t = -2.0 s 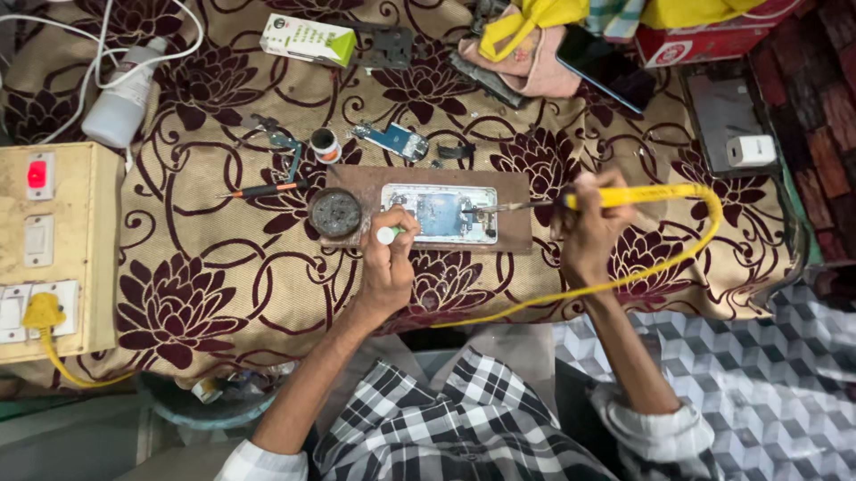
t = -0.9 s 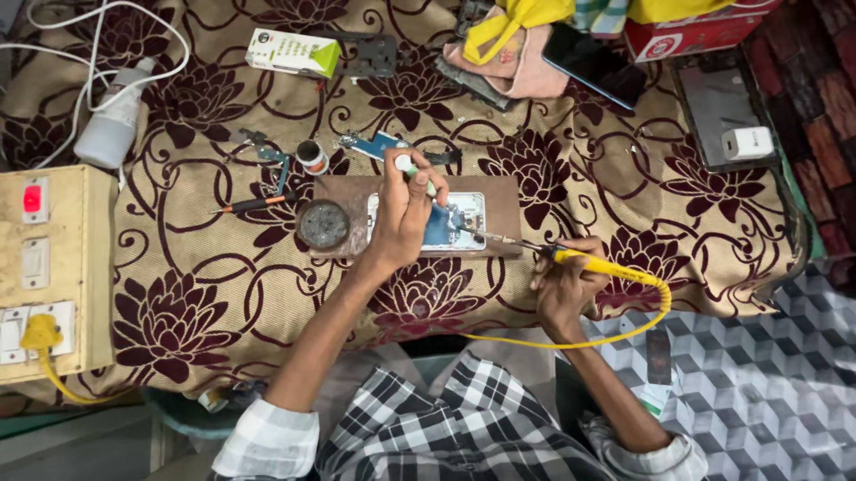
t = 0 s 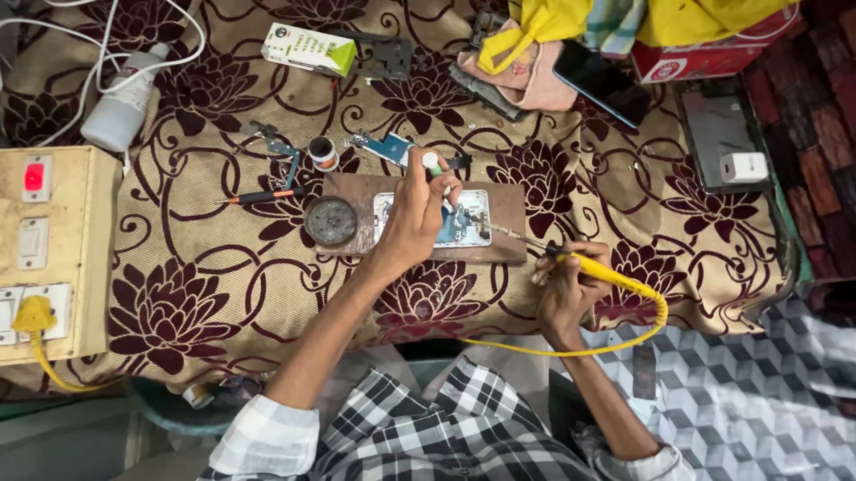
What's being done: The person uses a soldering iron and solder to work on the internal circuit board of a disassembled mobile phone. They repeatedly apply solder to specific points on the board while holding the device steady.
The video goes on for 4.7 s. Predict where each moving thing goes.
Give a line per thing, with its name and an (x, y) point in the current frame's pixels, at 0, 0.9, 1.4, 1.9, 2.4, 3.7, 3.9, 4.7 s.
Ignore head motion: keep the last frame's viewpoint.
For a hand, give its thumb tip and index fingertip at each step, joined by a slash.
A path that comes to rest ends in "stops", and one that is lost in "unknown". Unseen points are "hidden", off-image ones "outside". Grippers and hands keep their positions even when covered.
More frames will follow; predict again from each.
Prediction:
yellow soldering iron: (583, 263) (578, 258) (565, 192) (584, 182) (567, 159) (580, 246) (587, 250) (577, 253)
right hand: (576, 256)/(570, 248) (567, 235)/(556, 243) (534, 183)/(535, 203) (561, 168)/(555, 192) (540, 150)/(538, 175) (576, 223)/(561, 239) (581, 227)/(567, 243) (572, 230)/(558, 245)

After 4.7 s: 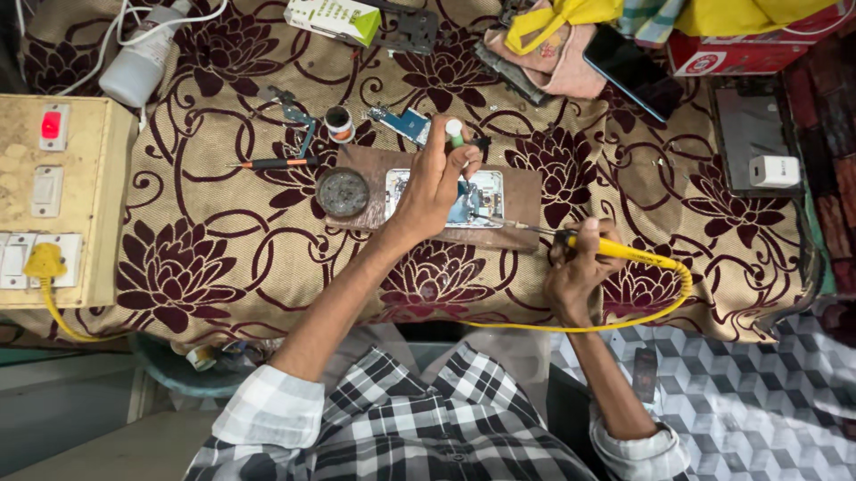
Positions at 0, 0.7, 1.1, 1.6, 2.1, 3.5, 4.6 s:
yellow soldering iron: (597, 246) (593, 252) (591, 249) (586, 252) (592, 257) (586, 251) (606, 229)
right hand: (594, 222)/(577, 236) (590, 227)/(579, 241) (590, 229)/(576, 236) (568, 222)/(561, 239) (584, 231)/(573, 242) (582, 227)/(568, 239) (598, 206)/(590, 215)

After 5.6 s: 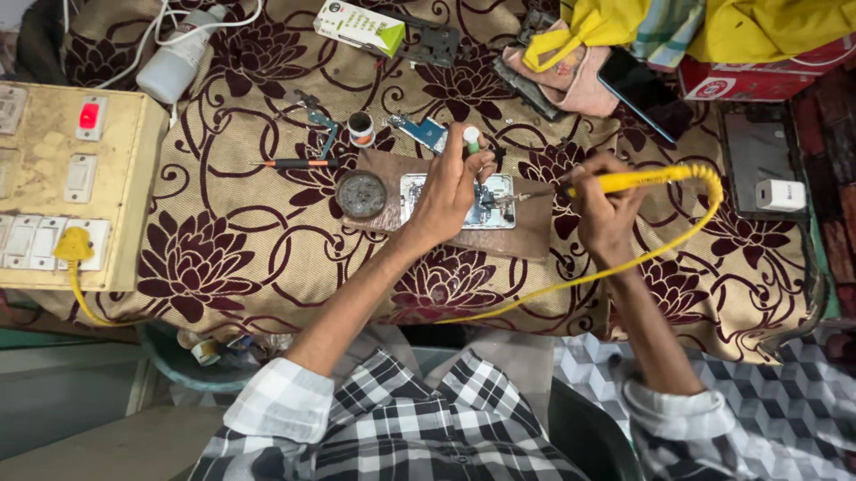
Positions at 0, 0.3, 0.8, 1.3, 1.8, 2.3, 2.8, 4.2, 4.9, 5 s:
yellow soldering iron: (605, 183) (602, 184) (612, 205) (609, 236) (607, 235) (606, 241) (614, 248) (606, 258) (604, 257) (614, 259)
right hand: (581, 171)/(575, 180) (578, 172)/(571, 179) (592, 196)/(582, 208) (600, 219)/(590, 222) (595, 213)/(584, 228) (587, 221)/(582, 231) (607, 228)/(593, 232) (599, 237)/(591, 247) (602, 234)/(586, 242) (614, 235)/(594, 240)

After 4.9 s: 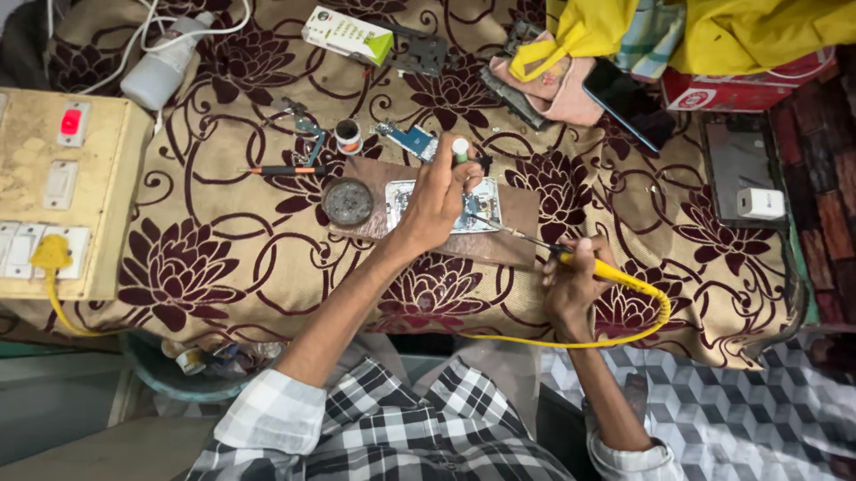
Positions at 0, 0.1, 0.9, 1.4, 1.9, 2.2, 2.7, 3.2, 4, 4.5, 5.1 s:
yellow soldering iron: (593, 266) (602, 268) (614, 259) (611, 264) (610, 267) (605, 270) (616, 273) (613, 274) (595, 274) stops
green screwdriver with white cap: (460, 155) (460, 156) (460, 245) (466, 232) (472, 220) (483, 195) (433, 167) (388, 214) (364, 241) (395, 244) (448, 226)
white opened phone body: (453, 207) (453, 207) (448, 213) (461, 242) (468, 230) (461, 228) (457, 220) stops
blue phone motherboard: (465, 210) (465, 210) (447, 213) (458, 236) (473, 229) (469, 223) (478, 191) (433, 203) (414, 222) (421, 221) (411, 206)
left hand: (464, 162)/(468, 160) (467, 160)/(470, 162) (437, 258)/(446, 226) (439, 263)/(463, 240) (465, 237)/(473, 217) (459, 237)/(462, 203) (460, 169)/(461, 172) (416, 207)/(418, 199) (408, 234)/(374, 217) (394, 262)/(387, 232) (437, 232)/(445, 216)
right hand: (589, 243)/(574, 251) (602, 245)/(583, 249) (601, 241)/(607, 237) (597, 246)/(609, 242) (595, 250)/(607, 244) (593, 253)/(606, 248) (601, 254)/(611, 251) (602, 253)/(608, 251) (579, 261)/(591, 251) stops

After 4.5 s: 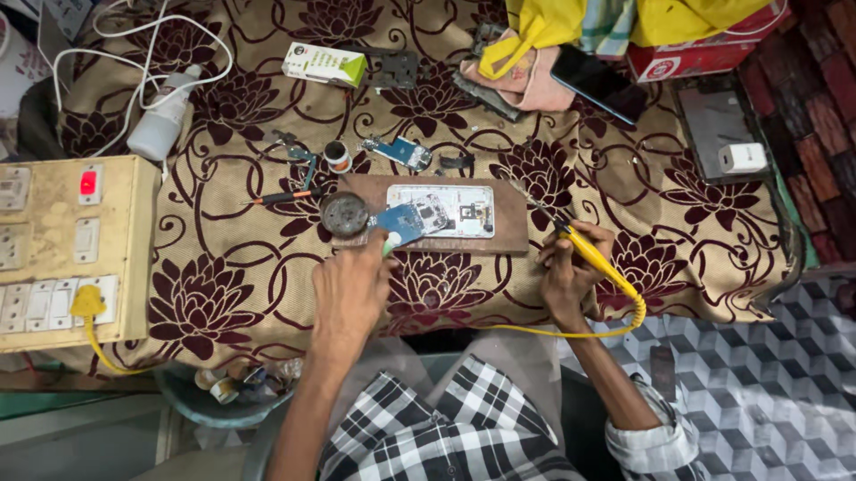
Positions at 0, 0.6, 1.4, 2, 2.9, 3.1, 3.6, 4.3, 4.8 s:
green screwdriver with white cap: (389, 244) (436, 220) (438, 222) (440, 223) (385, 251) (384, 258) (393, 263) (392, 239) (354, 259)
blue phone motherboard: (412, 220) (400, 208) (375, 216) (388, 217) (407, 217) stops
left hand: (391, 261)/(380, 235) (426, 228)/(431, 211) (440, 209)/(450, 196) (424, 220)/(430, 194) (372, 238)/(375, 232) (383, 263)/(381, 235) (379, 248)/(379, 245) (374, 222)/(383, 219) (359, 250)/(368, 237)
right hand: (566, 235)/(578, 225) (567, 234)/(579, 226) (572, 232)/(582, 225) (578, 230)/(587, 223) stops

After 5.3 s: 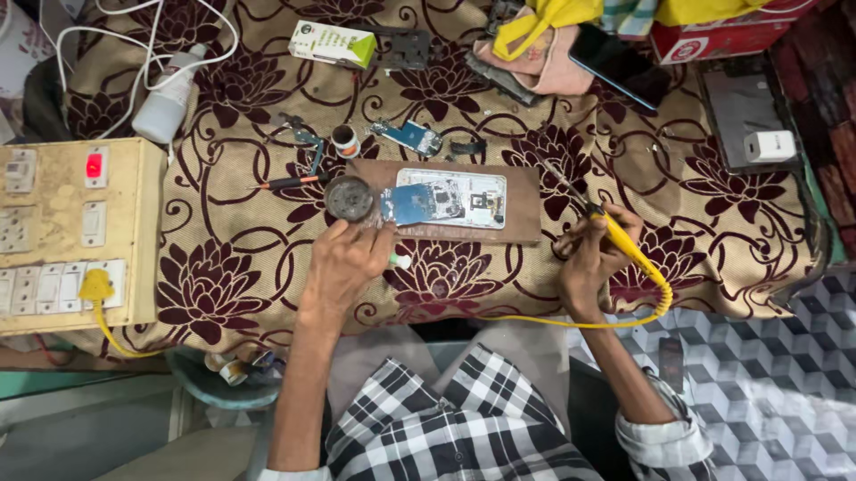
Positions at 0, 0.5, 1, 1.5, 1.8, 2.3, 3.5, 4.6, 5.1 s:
yellow soldering iron: (617, 234) (615, 234) (615, 235) (616, 235) (617, 238) (617, 242) (601, 249) (570, 250) (575, 236)
green screwdriver with white cap: (399, 261) (405, 240) (406, 206) (427, 185) (415, 201) (413, 200) (354, 229) (351, 229) (362, 226)
white opened phone body: (451, 198) (451, 198) (451, 198) (460, 194) (453, 210) (453, 220) (442, 217) stops
blue phone motherboard: (421, 202) (443, 194) (444, 194) (449, 196) (439, 215) (441, 216) stops
left hand: (380, 222)/(380, 229) (392, 214)/(409, 211) (393, 204)/(410, 180) (426, 230)/(421, 187) (414, 248)/(411, 201) (418, 240)/(417, 193) (367, 221)/(369, 202) (353, 227)/(361, 212) (368, 226)/(375, 212)
right hand: (603, 217)/(607, 209) (600, 216)/(606, 210) (600, 217)/(608, 210) (600, 217)/(611, 209) (599, 216)/(612, 211) (599, 219)/(612, 213) (597, 232)/(586, 229) (575, 249)/(566, 232) (563, 234)/(557, 213)

